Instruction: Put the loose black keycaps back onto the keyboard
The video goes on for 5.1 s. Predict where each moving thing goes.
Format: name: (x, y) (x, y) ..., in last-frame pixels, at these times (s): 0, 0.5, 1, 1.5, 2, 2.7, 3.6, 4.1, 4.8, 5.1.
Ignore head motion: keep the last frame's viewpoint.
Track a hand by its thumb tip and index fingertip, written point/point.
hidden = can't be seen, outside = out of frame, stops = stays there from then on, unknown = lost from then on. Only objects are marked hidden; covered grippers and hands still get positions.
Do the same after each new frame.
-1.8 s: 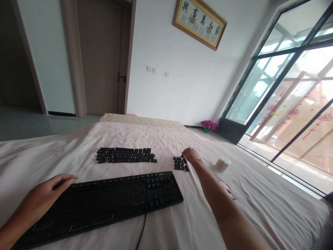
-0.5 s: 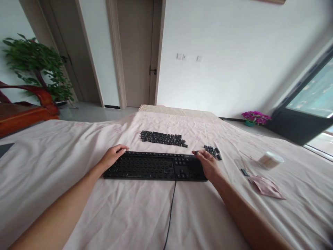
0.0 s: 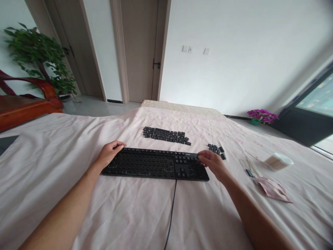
right hand: (199, 156)/(198, 155) (198, 160)/(195, 160) (201, 162)/(199, 160) (202, 162)/(198, 161) (202, 162)/(199, 164) (203, 159)/(199, 158) (204, 162)/(200, 164) (209, 172)/(196, 158) (217, 143)/(213, 142) (214, 143)/(211, 143)

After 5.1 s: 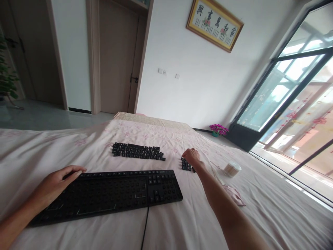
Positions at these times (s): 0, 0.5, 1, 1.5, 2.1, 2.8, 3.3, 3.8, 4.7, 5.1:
small black keycap: hidden hidden (181, 156) (171, 165) (162, 179) (161, 179) (168, 178) stops
right hand: (185, 156)/(183, 156) (183, 158)/(182, 157) (182, 156)/(181, 158) (173, 164)/(170, 163) (164, 181)/(161, 178) (163, 183)/(161, 182) (171, 188)/(158, 181) (184, 183)/(170, 173) (184, 182)/(171, 174) (178, 176)/(171, 174)

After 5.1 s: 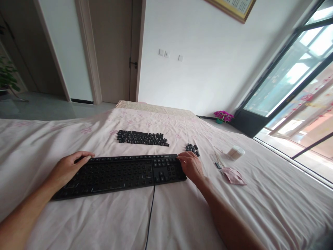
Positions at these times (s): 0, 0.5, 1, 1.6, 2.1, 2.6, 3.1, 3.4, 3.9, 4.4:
right hand: (182, 160)/(175, 158) (180, 160)/(178, 161) (180, 160)/(177, 160) (179, 160)/(179, 158) (178, 162)/(172, 157) (179, 166)/(172, 160) (179, 167)/(172, 165) (188, 164)/(177, 158) (186, 165)/(176, 161) (186, 163)/(178, 163)

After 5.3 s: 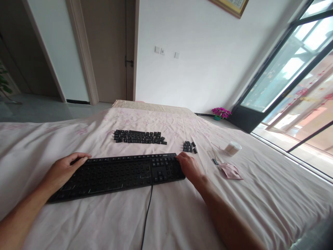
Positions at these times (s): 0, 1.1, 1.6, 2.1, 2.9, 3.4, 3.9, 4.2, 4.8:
wire keycap puller with dark handle: (215, 161) hidden (216, 157) (208, 160) (171, 154) (184, 149) (183, 149) (183, 150) hidden
right hand: (179, 159)/(176, 162) (214, 158)/(212, 159) (218, 160)/(214, 157) (203, 155)/(201, 149) (169, 153)/(168, 160) (183, 142)/(179, 142) (182, 144)/(178, 147) (181, 146)/(177, 151) (175, 152)/(171, 157)

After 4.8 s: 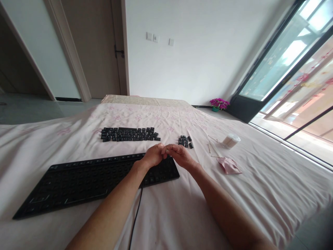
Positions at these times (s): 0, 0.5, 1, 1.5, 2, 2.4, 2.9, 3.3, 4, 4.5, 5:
small black keycap: hidden hidden hidden hidden hidden hidden hidden (172, 151) (160, 151) (150, 151) (146, 158)
wire keycap puller with dark handle: hidden hidden (172, 150) (171, 150) (172, 148) (170, 148) (171, 145) (179, 145) (183, 164) stops
left hand: (166, 153)/(166, 158) (165, 154)/(167, 157) (167, 153)/(170, 153) (168, 156)/(171, 156) (170, 154)/(169, 156) (169, 152)/(171, 151) (171, 153)/(169, 154) (173, 151)/(174, 151) (172, 162)/(174, 160) (150, 150)/(150, 147) (143, 158)/(147, 157)
right hand: (166, 150)/(162, 155) (166, 151)/(163, 156) (169, 148)/(165, 152) (172, 146)/(169, 152) (171, 144)/(167, 146) (170, 145)/(166, 147) (169, 141)/(166, 143) (181, 134)/(177, 136) (176, 155)/(176, 157) (163, 155)/(160, 148) (153, 164)/(149, 155)

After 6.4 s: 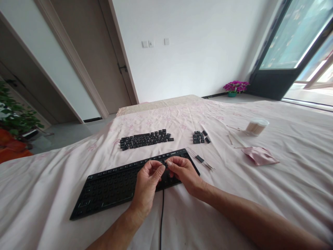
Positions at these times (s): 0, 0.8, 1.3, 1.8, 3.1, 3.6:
small black keycap: (165, 165) (165, 168) (164, 165) (163, 167) (185, 146) (185, 153)
left hand: (164, 166)/(162, 166) (165, 171)/(165, 167) (162, 167)/(161, 164) (163, 168)/(161, 166) (138, 167)/(140, 163) (97, 170)/(100, 167)
right hand: (166, 161)/(166, 168) (165, 165)/(168, 173) (166, 164)/(166, 166) (165, 169)/(162, 166) (187, 147)/(184, 146) (186, 153)/(184, 152)

